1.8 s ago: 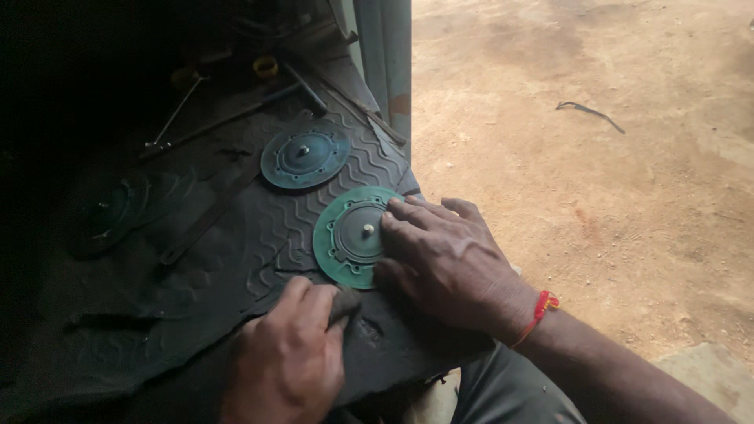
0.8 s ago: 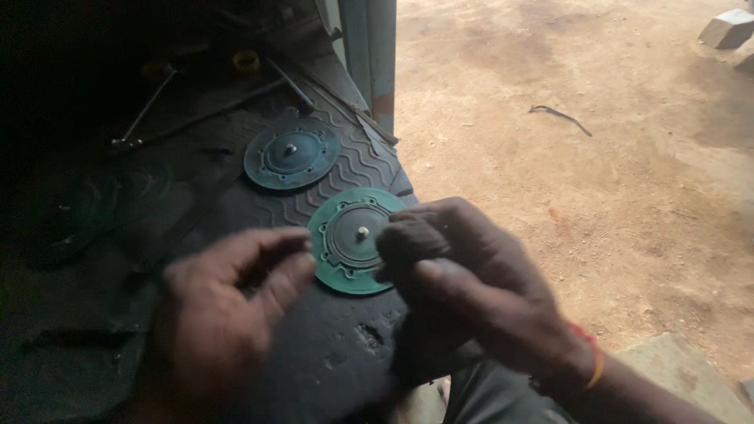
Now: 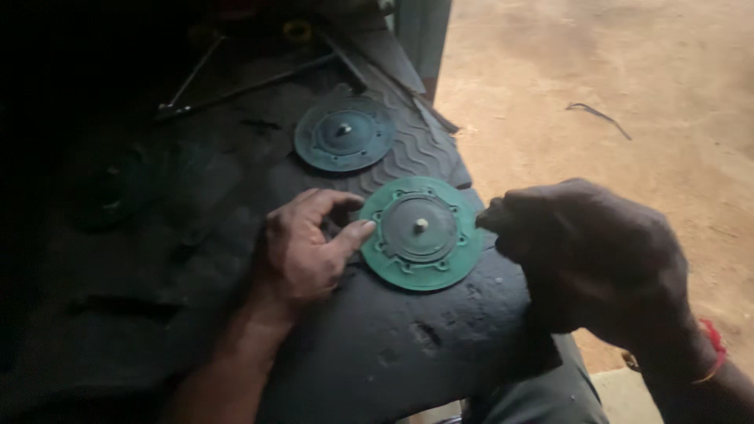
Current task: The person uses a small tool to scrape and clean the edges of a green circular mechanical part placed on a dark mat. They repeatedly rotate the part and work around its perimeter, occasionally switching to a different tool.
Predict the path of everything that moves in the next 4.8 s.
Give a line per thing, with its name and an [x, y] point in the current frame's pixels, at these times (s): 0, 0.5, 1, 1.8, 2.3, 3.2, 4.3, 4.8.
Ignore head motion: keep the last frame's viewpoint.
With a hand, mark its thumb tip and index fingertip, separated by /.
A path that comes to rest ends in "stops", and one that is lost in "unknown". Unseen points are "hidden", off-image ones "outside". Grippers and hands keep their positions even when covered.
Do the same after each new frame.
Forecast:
green circular diaphragm disc: [421, 232] [409, 208] [411, 229] [416, 223] [413, 229] [394, 242] [389, 237] [388, 237]
dark cloth rag: [524, 253] [398, 284] [479, 271] [472, 262] [471, 257] [450, 279] [436, 265] [436, 254]
left hand: [368, 225]/[355, 201] [374, 232]/[373, 205] [382, 241]/[367, 202] [383, 245]/[367, 204] [372, 242]/[366, 208] [407, 281]/[367, 198] [412, 278]/[365, 194] [407, 275]/[368, 192]
right hand: [513, 250]/[505, 208] [388, 275]/[362, 254] [472, 259]/[443, 251] [465, 251]/[439, 231] [448, 230]/[433, 220] [436, 263]/[415, 247] [416, 242]/[433, 230] [432, 231]/[438, 218]

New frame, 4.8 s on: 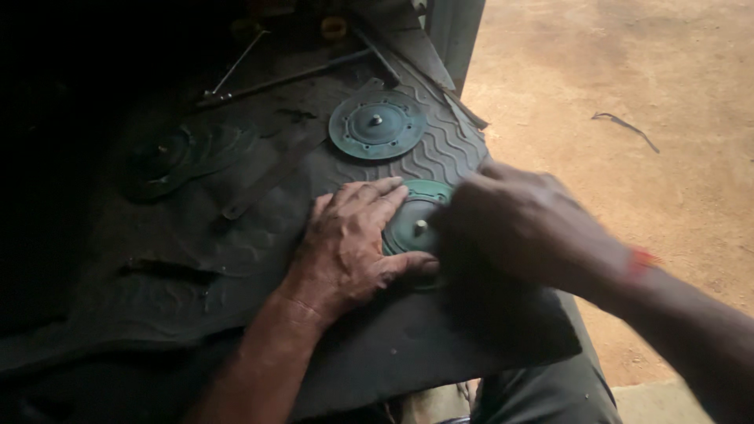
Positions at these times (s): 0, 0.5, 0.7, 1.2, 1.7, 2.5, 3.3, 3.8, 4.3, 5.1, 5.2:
green circular diaphragm disc: [419, 228] [424, 232] [431, 233] [423, 232] [428, 231] hidden [442, 227] [439, 225] [438, 223] stops
dark cloth rag: [462, 250] [594, 295] [589, 288] [488, 247] [479, 232] [417, 241] [257, 114] [269, 120] stops
left hand: [434, 267]/[398, 187] [438, 278]/[396, 196] [435, 274]/[406, 182] [437, 297]/[393, 160] [438, 294]/[384, 154] [442, 295]/[378, 148] [449, 285]/[415, 184] [450, 284]/[407, 177] stops
right hand: [459, 227]/[465, 215] [556, 252]/[544, 242] [551, 245]/[540, 233] [476, 214]/[471, 210] [463, 212]/[457, 205] [407, 219]/[396, 206] [287, 130]/[280, 109] [278, 180]/[245, 148] unknown

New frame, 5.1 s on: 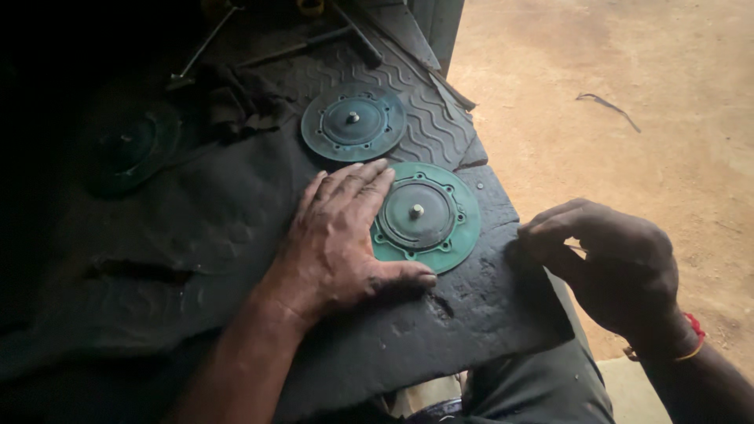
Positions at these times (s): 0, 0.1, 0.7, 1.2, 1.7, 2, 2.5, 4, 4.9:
green circular diaphragm disc: [418, 218] [417, 216] [417, 217] [413, 211] [433, 220] [433, 212] [428, 209] [436, 200] [432, 200]
flat hacksaw blade: hidden hidden [596, 206] [664, 233] [626, 228] [614, 219] [534, 227] [629, 233] [641, 254]
left hand: [432, 282]/[385, 168] [430, 282]/[386, 169] [432, 281]/[387, 174] [445, 264]/[385, 171] [456, 278]/[432, 175] [465, 266]/[424, 171] [466, 263]/[420, 166] [441, 266]/[403, 163] [451, 254]/[400, 165]
right hand: [535, 248]/[538, 233] [529, 234]/[531, 220] [476, 209]/[471, 196] [548, 224]/[540, 218] [516, 229]/[516, 217] [504, 220]/[500, 204] [488, 228]/[485, 204] [517, 220]/[514, 201] [496, 229]/[482, 201]

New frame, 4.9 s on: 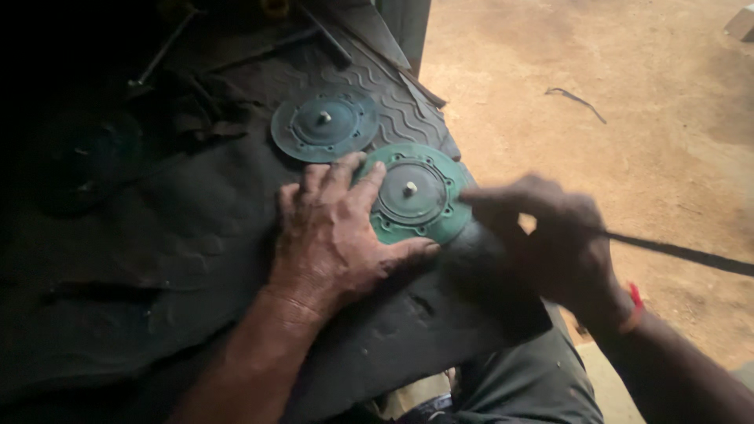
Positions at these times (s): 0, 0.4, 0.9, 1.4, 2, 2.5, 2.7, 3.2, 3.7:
flat hacksaw blade: [619, 238] [613, 224] [610, 230] [608, 236] [598, 264] [607, 227] [599, 275] [605, 274] [615, 274]
left hand: [434, 250]/[377, 161] [436, 250]/[378, 163] [436, 251]/[376, 164] [435, 261]/[388, 151] [431, 252]/[391, 168] [430, 249]/[389, 168] [431, 248]/[388, 168] [435, 249]/[381, 177] [412, 265]/[412, 167]
right hand: [477, 221]/[461, 194] [483, 219]/[471, 192] [478, 235]/[459, 209] [499, 216]/[490, 192] [489, 228]/[470, 205] [485, 216]/[472, 192] [480, 236]/[463, 210] [505, 247]/[492, 226] [528, 243]/[508, 220]

